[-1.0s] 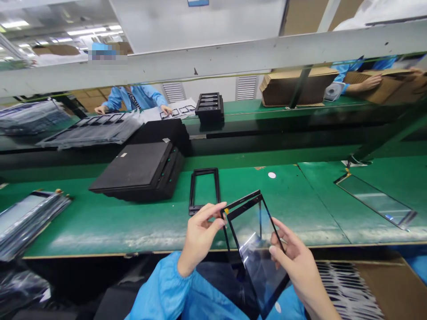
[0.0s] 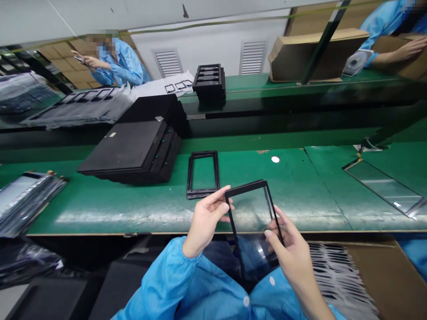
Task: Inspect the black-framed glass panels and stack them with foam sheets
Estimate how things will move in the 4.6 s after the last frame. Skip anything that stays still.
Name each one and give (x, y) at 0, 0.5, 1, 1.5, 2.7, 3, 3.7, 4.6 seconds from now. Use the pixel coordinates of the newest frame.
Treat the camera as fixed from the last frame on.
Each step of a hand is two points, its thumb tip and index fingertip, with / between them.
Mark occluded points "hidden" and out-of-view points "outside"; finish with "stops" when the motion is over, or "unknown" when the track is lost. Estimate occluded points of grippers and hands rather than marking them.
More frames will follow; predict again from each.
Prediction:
black-bordered glass panel: (256, 233) (257, 243) (260, 246) (257, 244) (253, 232) (257, 239) (250, 249) (255, 229)
black plastic frame: (254, 231) (257, 243) (260, 246) (257, 244) (253, 232) (257, 239) (250, 249) (255, 229)
left hand: (231, 204)/(228, 186) (237, 215)/(236, 201) (234, 218)/(236, 207) (237, 217)/(241, 205) (224, 206)/(223, 203) (241, 217)/(252, 207) (239, 211)/(243, 207) (238, 215)/(234, 201)
right hand: (268, 227)/(273, 208) (285, 212)/(279, 199) (286, 210)/(280, 209) (288, 217)/(277, 223) (294, 218)/(288, 209) (286, 223)/(279, 216) (282, 207)/(265, 208) (292, 208)/(283, 201)

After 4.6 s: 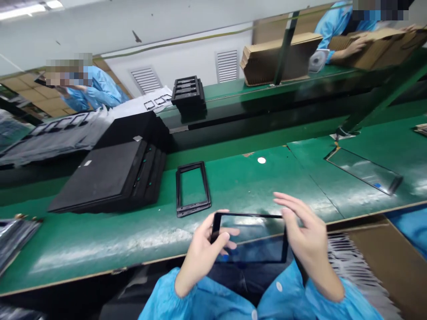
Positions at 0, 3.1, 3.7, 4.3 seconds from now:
black-bordered glass panel: (250, 238) (88, 177) stops
black plastic frame: (250, 238) (88, 177) stops
black-bordered glass panel: hidden (331, 204) (287, 215) (289, 210)
black plastic frame: (193, 188) (231, 211) (259, 221) (259, 221)
black plastic frame: hidden (189, 191) (183, 188) (213, 198)
left hand: (230, 227)/(226, 211) (254, 201)/(262, 203) (201, 187)/(201, 177) (197, 211)/(207, 218)
right hand: (282, 210)/(272, 204) (330, 203)/(341, 185) (290, 207)/(290, 192) (292, 201)/(292, 190)

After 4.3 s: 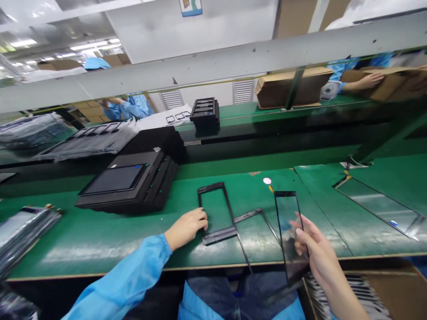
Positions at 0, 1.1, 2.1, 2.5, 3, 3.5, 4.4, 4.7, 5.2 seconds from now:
black-bordered glass panel: (292, 236) (287, 236) (284, 263) (271, 266) (264, 258) (258, 257) (257, 254) (256, 256) (245, 274)
black plastic frame: (260, 244) (268, 229) (243, 243) (243, 242) (249, 264) (250, 260) (249, 253) (250, 256) (241, 273)
left hand: (200, 224)/(209, 233) (250, 206)/(245, 190) (229, 223)/(227, 208) (228, 225)/(226, 213) (229, 230)/(227, 215) (228, 229)/(226, 213) (228, 227)/(225, 211) (227, 227)/(227, 214) (221, 241)/(223, 228)
right hand: (295, 227)/(297, 215) (292, 224)/(289, 212) (291, 243)/(290, 215) (277, 245)/(275, 217) (276, 245)/(279, 217) (270, 247)/(276, 221) (269, 246)/(274, 223) (275, 245)/(276, 222) (265, 232)/(261, 228)

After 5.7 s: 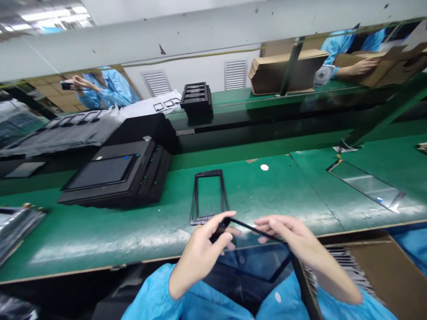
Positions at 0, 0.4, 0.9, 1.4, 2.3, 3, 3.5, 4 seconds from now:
black-bordered glass panel: (254, 253) (247, 238) (245, 241) (253, 264) (255, 266) (254, 248) (254, 285) (169, 170)
black plastic frame: (254, 253) (247, 238) (245, 241) (253, 264) (255, 266) (254, 248) (254, 285) (169, 170)
left hand: (233, 233)/(235, 213) (217, 224)/(212, 212) (221, 223)/(214, 198) (240, 229)/(246, 220) (237, 241)/(238, 216) (223, 228)/(219, 203) (238, 238)/(243, 233) (94, 208)/(102, 195)
right hand: (265, 220)/(255, 225) (285, 210)/(276, 222) (273, 220)/(267, 215) (260, 229)/(247, 212) (253, 225)/(248, 241) (285, 220)/(279, 219) (285, 219)/(271, 214) (192, 180)/(200, 165)

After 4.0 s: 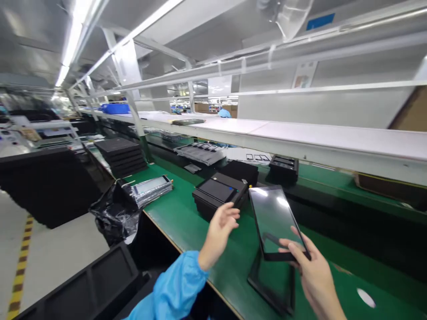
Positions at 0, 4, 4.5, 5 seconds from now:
black-bordered glass panel: (277, 220) (232, 174) stops
black plastic frame: (277, 220) (232, 174) stops
black plastic frame: (274, 277) (274, 277) (271, 261) (307, 306)
left hand: (232, 215)/(229, 207) (223, 231)/(226, 232) (267, 232)/(265, 227) (294, 267)/(290, 251)
right hand: (288, 239)/(291, 229) outside outside unknown

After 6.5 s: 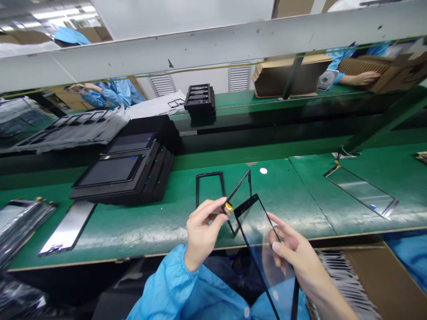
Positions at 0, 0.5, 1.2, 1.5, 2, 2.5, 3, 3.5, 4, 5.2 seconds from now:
black plastic frame: (239, 203) (258, 241) (259, 241) (257, 240) (260, 247) (260, 256) (268, 258) (256, 239) (258, 242) (258, 253)
black-bordered glass panel: (267, 256) (261, 242) (260, 238) (257, 237) (261, 240) (269, 247) (277, 255) (271, 233) (270, 236) (268, 245)
left hand: (227, 213)/(226, 199) (233, 218)/(230, 200) (235, 217)/(232, 199) (235, 215)/(232, 198) (238, 222)/(237, 206) (236, 230)/(236, 216) (251, 245)/(257, 216) (233, 222)/(226, 210) (231, 223)/(221, 202) (245, 225)/(248, 219)
right hand: (269, 240)/(267, 214) (273, 236)/(280, 213) (272, 235)/(278, 213) (270, 234)/(277, 213) (285, 225)/(283, 205) (280, 219)/(275, 217) (267, 225)/(258, 218) (298, 215)/(288, 228) (296, 222)/(288, 218) (286, 215)/(273, 225)

